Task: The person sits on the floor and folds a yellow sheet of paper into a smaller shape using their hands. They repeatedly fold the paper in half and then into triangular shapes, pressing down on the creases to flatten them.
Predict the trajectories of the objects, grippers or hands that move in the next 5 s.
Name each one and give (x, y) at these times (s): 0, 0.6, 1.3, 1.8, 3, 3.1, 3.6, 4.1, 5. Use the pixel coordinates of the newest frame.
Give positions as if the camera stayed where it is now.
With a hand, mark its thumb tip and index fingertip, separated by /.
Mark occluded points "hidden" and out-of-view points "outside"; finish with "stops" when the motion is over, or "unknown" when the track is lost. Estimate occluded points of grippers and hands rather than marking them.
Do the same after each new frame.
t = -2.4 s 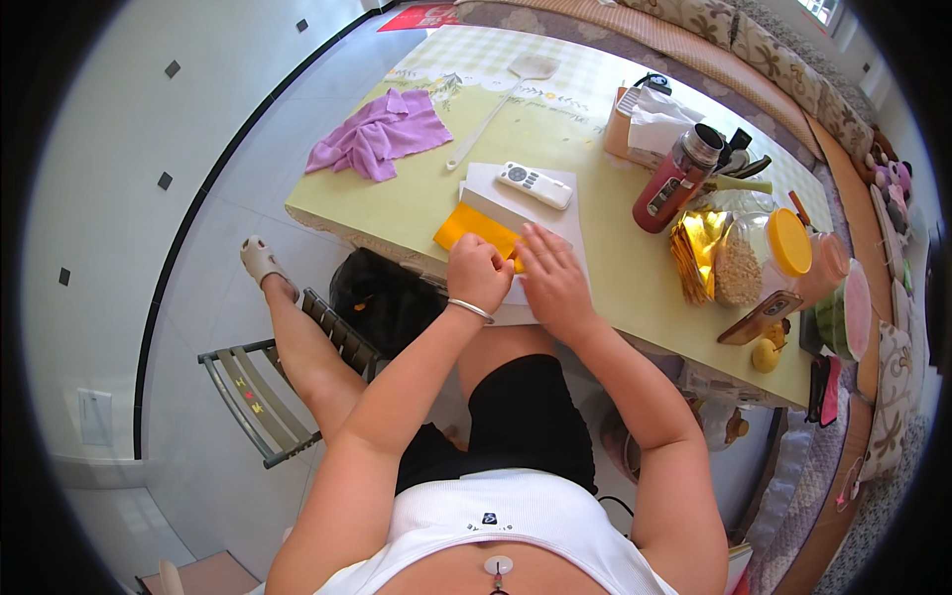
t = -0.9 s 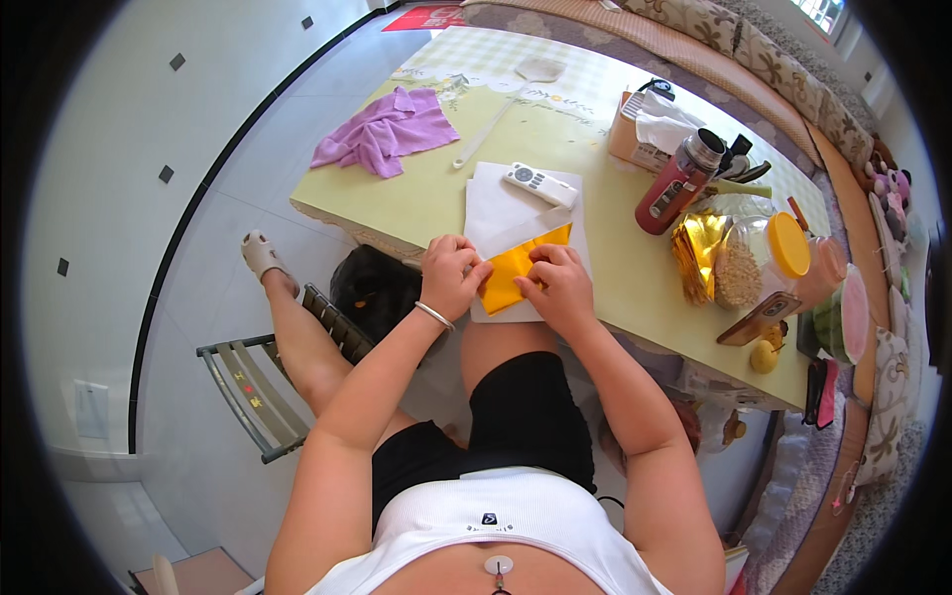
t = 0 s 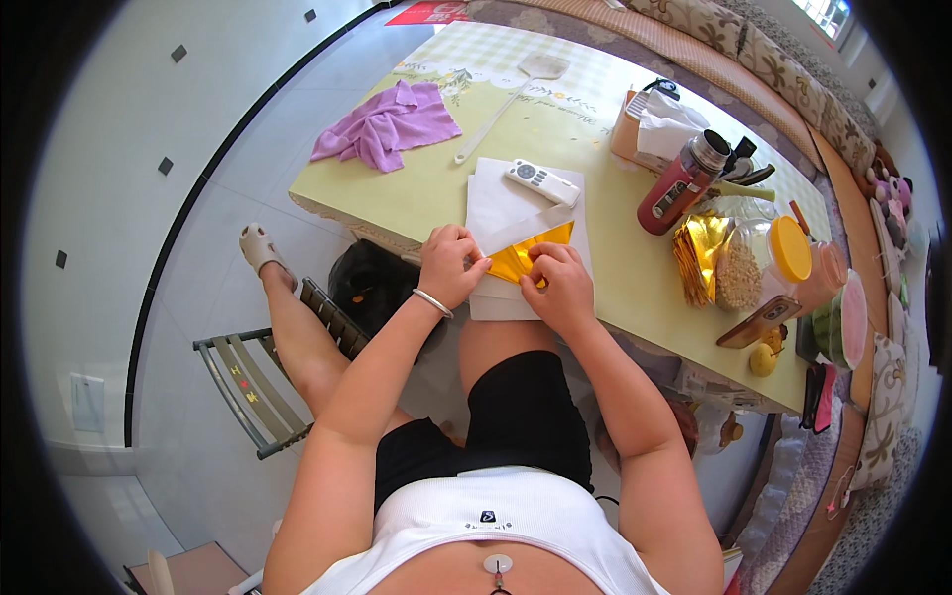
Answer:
left hand: (484, 262)/(474, 261) (488, 265)/(485, 254) (500, 272)/(500, 268) (509, 258)/(494, 234) (497, 244)/(505, 233) (505, 241)/(510, 229) (498, 273)/(508, 239) (494, 282)/(511, 256) (520, 273)/(499, 244)
right hand: (529, 278)/(536, 274) (527, 275)/(514, 251) (541, 260)/(527, 221) (546, 234)/(513, 202) (546, 240)/(539, 228) (544, 244)/(534, 230) (530, 281)/(532, 234) (552, 281)/(558, 237) (545, 271)/(557, 233)

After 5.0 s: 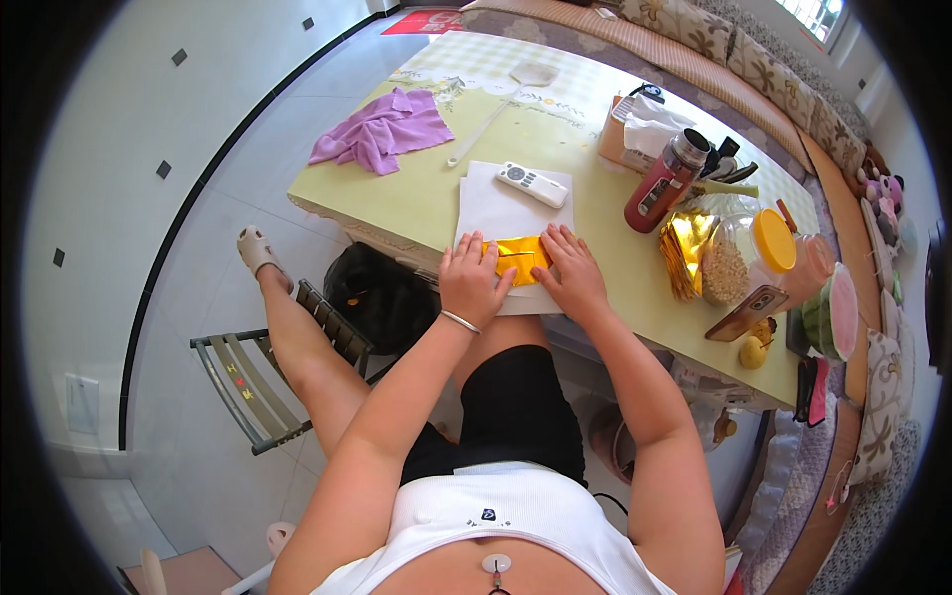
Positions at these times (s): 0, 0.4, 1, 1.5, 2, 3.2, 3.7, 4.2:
gold foil paper sheet: (519, 260) (518, 259) (524, 286) (503, 281) (494, 306) (676, 254) (692, 231) (692, 231)
left hand: (511, 271)/(490, 243) (495, 277)/(483, 245) (478, 276)/(483, 267) (447, 293)/(447, 289) (432, 316)/(434, 307) (660, 279)/(656, 279) (621, 272)/(618, 263) (469, 289)/(488, 261)
right hand: (536, 269)/(546, 233) (535, 276)/(546, 235) (563, 296)/(563, 267) (561, 291)/(565, 285) (562, 314)/(556, 300) (704, 352)/(693, 348) (659, 334)/(655, 331) (542, 299)/(550, 264)

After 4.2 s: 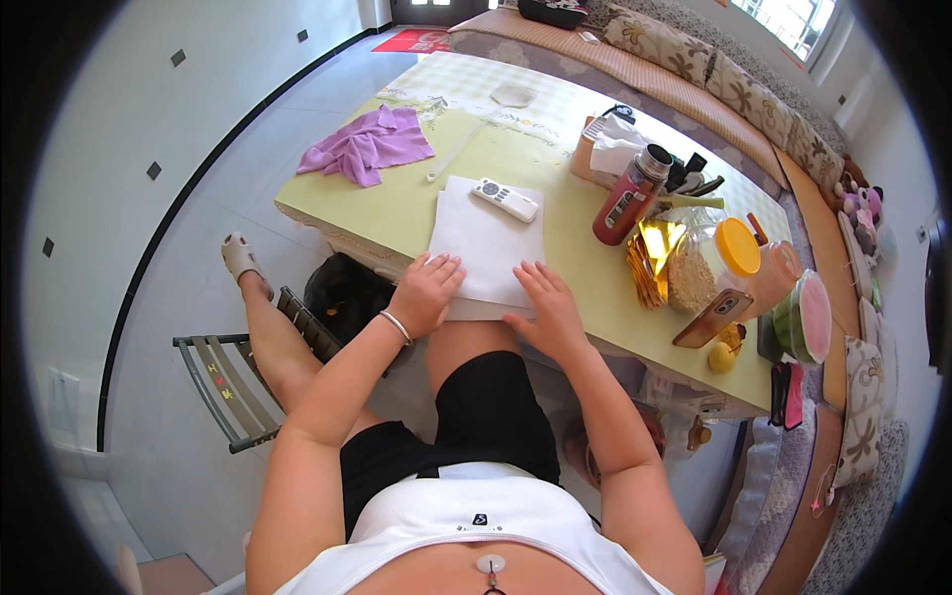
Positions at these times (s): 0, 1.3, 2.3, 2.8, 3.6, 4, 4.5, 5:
left hand: (443, 297)/(462, 271) (463, 257)/(463, 242) (445, 250)/(433, 230) (463, 247)/(482, 231) (444, 245)/(443, 215) (439, 240)/(437, 234) (441, 248)/(437, 253) (447, 270)/(433, 272)
right hand: (512, 307)/(521, 272) (538, 261)/(541, 259) (533, 253)/(546, 259) (534, 251)/(549, 243) (533, 250)/(543, 224) (533, 242)/(536, 232) (540, 242)/(541, 252) (541, 263)/(547, 273)

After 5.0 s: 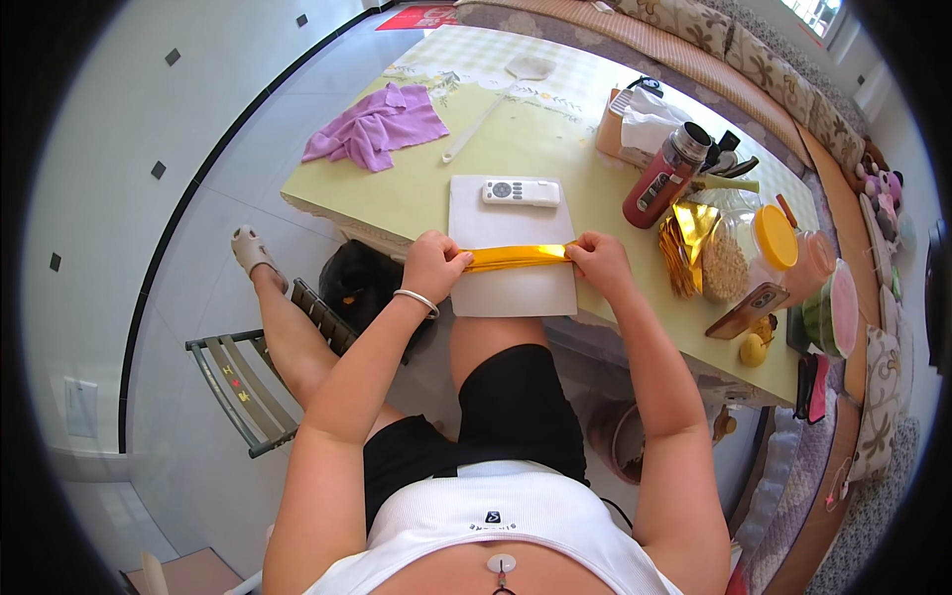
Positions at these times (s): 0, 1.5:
left hand: (468, 258)/(453, 261) (474, 284)/(493, 256)
right hand: (568, 248)/(574, 258) (536, 292)/(550, 243)

